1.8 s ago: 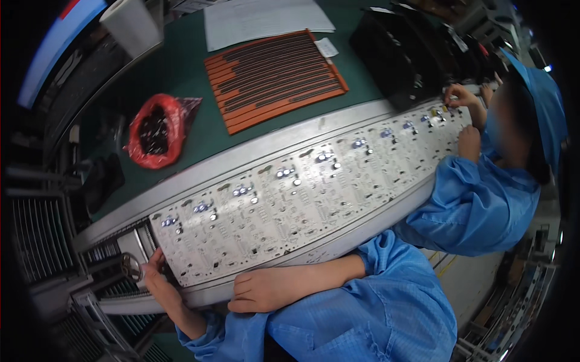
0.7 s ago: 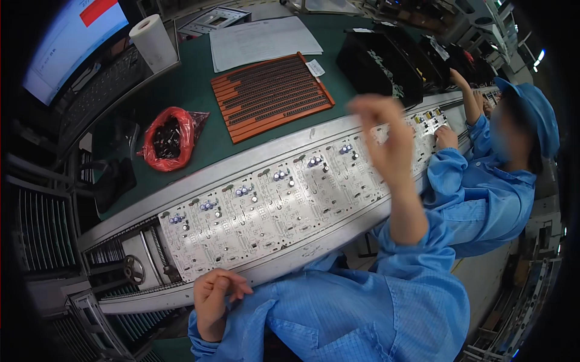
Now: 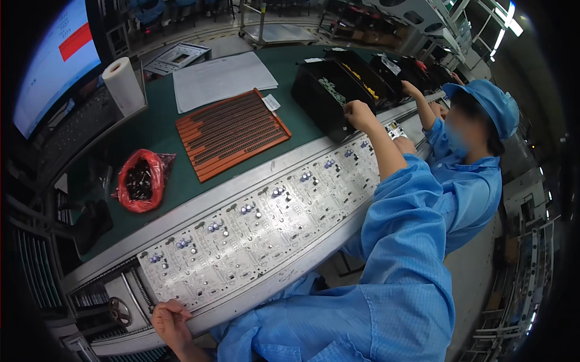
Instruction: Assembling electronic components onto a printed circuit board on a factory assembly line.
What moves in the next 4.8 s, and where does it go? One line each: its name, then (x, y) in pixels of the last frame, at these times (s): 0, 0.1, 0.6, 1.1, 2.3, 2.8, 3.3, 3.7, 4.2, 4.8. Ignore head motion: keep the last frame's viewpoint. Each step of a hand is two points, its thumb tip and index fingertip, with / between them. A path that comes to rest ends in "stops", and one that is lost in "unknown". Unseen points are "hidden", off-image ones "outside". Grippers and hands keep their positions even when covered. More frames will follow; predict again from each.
small green disc component: hidden hidden (358, 96) (345, 115) (318, 157) (304, 159) (308, 162) (310, 165) (303, 166) (302, 168)
left hand: (159, 307)/(176, 311) (158, 307)/(175, 311) (160, 316)/(177, 312) (161, 318)/(177, 314) (152, 294)/(162, 280) (153, 290)/(164, 286) (149, 284)/(161, 281) (161, 310)/(178, 310) stops
right hand: (344, 118)/(344, 113) (343, 116)/(342, 112) (360, 95)/(354, 94) (350, 112)/(342, 108) (324, 162)/(322, 156) (313, 162)/(310, 155) (298, 167)/(295, 163) (317, 163)/(314, 160) (308, 163)/(306, 160) (308, 163)/(305, 161)

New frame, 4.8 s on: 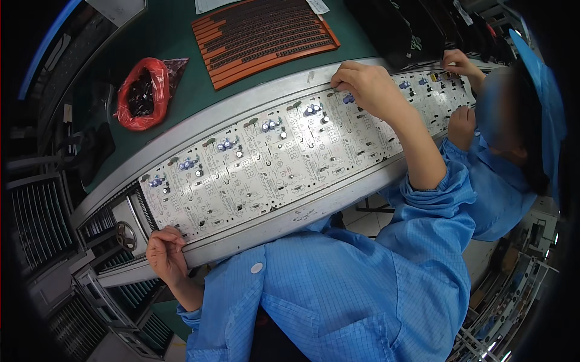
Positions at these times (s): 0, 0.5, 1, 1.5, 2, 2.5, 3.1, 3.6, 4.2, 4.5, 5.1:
white circuit board panel: (198, 194) (198, 194) (198, 194) (198, 194) (198, 194) (198, 194) (198, 194) (198, 194) (198, 194) (247, 178) (251, 177)
white circuit board panel: (323, 145) (323, 145) (323, 145) (323, 145) (323, 145) (323, 145) (323, 145) (323, 145) (323, 145) (372, 132) (376, 135)
white circuit board panel: (421, 109) (421, 109) (421, 109) (421, 109) (421, 109) (421, 109) (421, 109) (421, 109) (421, 109) (421, 109) (459, 119)
tiny dark leaded component: hidden hidden hidden hidden hidden hidden hidden (281, 228) (285, 225) (275, 253) (223, 271)
left hand: (154, 239)/(171, 239) (152, 240)/(171, 240) (152, 245)/(171, 244) (152, 246)/(170, 246) (150, 243)/(169, 241) (173, 221)/(189, 201) (246, 238)/(264, 217) (273, 230)/(288, 218) (255, 235)/(265, 216) (199, 246)/(183, 227) (196, 239)/(196, 217)
right hand: (341, 85)/(338, 82) (359, 68)/(355, 58) (382, 76)/(378, 72) (374, 79)/(369, 75) (376, 85)/(368, 80) (288, 182)/(288, 158) (270, 248)/(252, 243) (298, 237)/(283, 226) (304, 236)/(292, 231) (287, 255)/(279, 247) (239, 274)/(228, 269)

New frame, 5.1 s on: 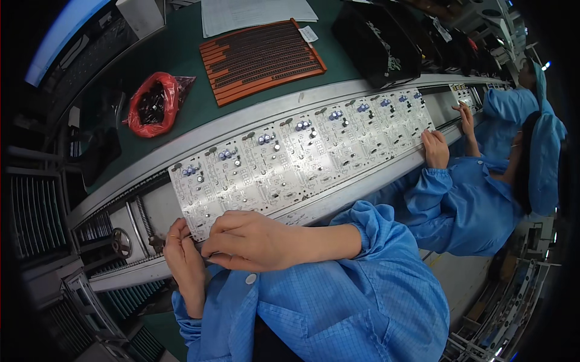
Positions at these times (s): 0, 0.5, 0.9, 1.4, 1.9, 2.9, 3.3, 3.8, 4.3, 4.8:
white circuit board panel: (235, 185) (239, 186) (246, 180) stops
white circuit board panel: (343, 147) (349, 146) (353, 133) stops
white circuit board panel: (409, 119) (369, 140) (266, 174) hidden hidden hidden hidden hidden hidden hidden
white circuit board panel with green underside: hidden hidden hidden hidden hidden (155, 218) (155, 211) (168, 206) stops
tiny dark leaded component: (205, 256) (191, 242) (183, 233) (175, 224) (179, 217) (186, 203) (187, 200) (228, 144) (222, 147) (218, 168)
left hand: (183, 240)/(184, 221) (204, 248)/(197, 224) (216, 240)/(215, 221) unknown
right hand: (219, 262)/(209, 254) (173, 274)/(160, 268) (174, 262)/(163, 256) (179, 225)/(176, 220) (182, 218)/(179, 211) (191, 209)/(186, 203) (190, 205)/(188, 198) (233, 149)/(226, 139) (228, 150)/(225, 141) (221, 166)/(220, 156)

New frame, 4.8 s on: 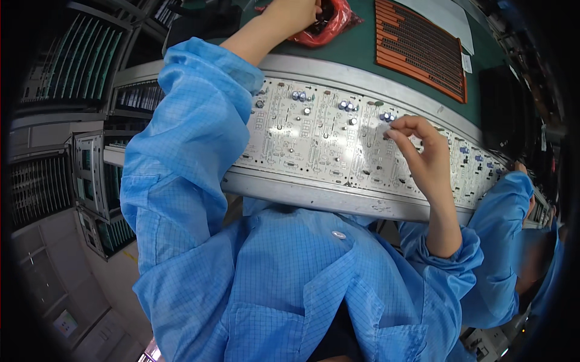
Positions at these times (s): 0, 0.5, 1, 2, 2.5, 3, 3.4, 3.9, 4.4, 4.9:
tiny dark leaded component: (387, 134) (363, 118) (361, 119) (360, 119) (358, 124) hidden hidden hidden hidden hidden
black cylindrical capacitor: hidden (289, 44) (288, 149) hidden hidden hidden (311, 173) (312, 168) (316, 167) hidden
tiny dark leaded component: hidden hidden hidden hidden hidden hidden hidden (440, 73) (409, 121) (388, 124)
left hand: (318, 10)/(314, 6) (278, 44)/(283, 35) (279, 153)/(284, 144) (308, 180)/(312, 172) (306, 184)/(311, 175) (304, 182)/(310, 172) (302, 178)/(306, 169) (306, 166)/(312, 159) (314, 172)/(318, 161) (311, 159)/(312, 154)
right hand: (393, 136)/(396, 126) (371, 125)/(371, 115) (367, 125)/(367, 117) (370, 127)/(368, 119) (368, 133)/(362, 121) (423, 96)/(423, 85) (439, 80)/(438, 75) (444, 76)/(444, 69) (410, 130)/(416, 121) (390, 131)/(393, 123)

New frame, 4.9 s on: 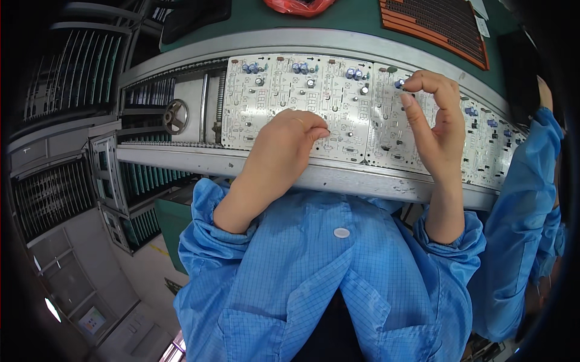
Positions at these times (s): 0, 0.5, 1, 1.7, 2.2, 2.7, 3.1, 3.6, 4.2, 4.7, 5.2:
tiny dark leaded component: (403, 91) (408, 91) (413, 94) (408, 91) (348, 160) (335, 78) (330, 77) (331, 79) (330, 79) (332, 82) (334, 76)
black cylindrical capacitor: hidden hidden hidden hidden hidden hidden (271, 20) (276, 44) (275, 47) (269, 46) (265, 43)
left hand: (320, 136)/(321, 130) (323, 141)/(332, 132) (324, 144)/(331, 133) (317, 25)/(315, 23) outside outside (260, 25)/(267, 21) (269, 48)/(278, 39) (265, 50)/(275, 42) (261, 50)/(269, 42) (256, 48)/(265, 42)
right hand: (406, 99)/(409, 88) (411, 99)/(414, 88) (413, 101)/(418, 92) (411, 101)/(416, 92) (358, 163)/(352, 153) (345, 85)/(342, 74) (338, 84)/(338, 76) (340, 82)/(339, 75) (340, 81)/(338, 74) (343, 87)/(337, 76) (346, 81)/(336, 70)

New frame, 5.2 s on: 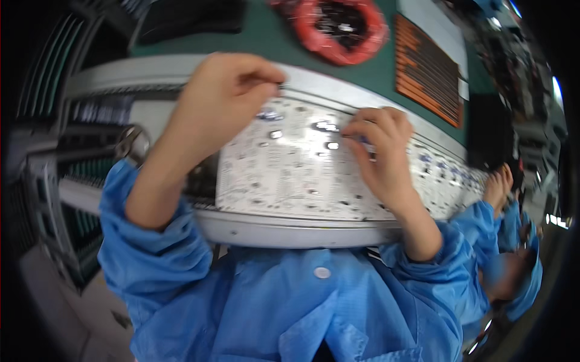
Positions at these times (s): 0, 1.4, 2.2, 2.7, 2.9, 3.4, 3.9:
tiny dark leaded component: (343, 136) (334, 158) (350, 137) (335, 139) stops
left hand: (270, 91)/(277, 83) (320, 155)/(323, 148) (321, 130)/(327, 123) (319, 122)/(325, 116) (320, 121)/(325, 117) (323, 119)/(326, 115) (317, 125)/(320, 119)
right hand: (352, 142)/(350, 132) (340, 169)/(344, 150) (358, 146)/(358, 133) (343, 147)/(341, 137) (342, 147)/(341, 138) (342, 146)/(343, 138) (345, 151)/(343, 140)

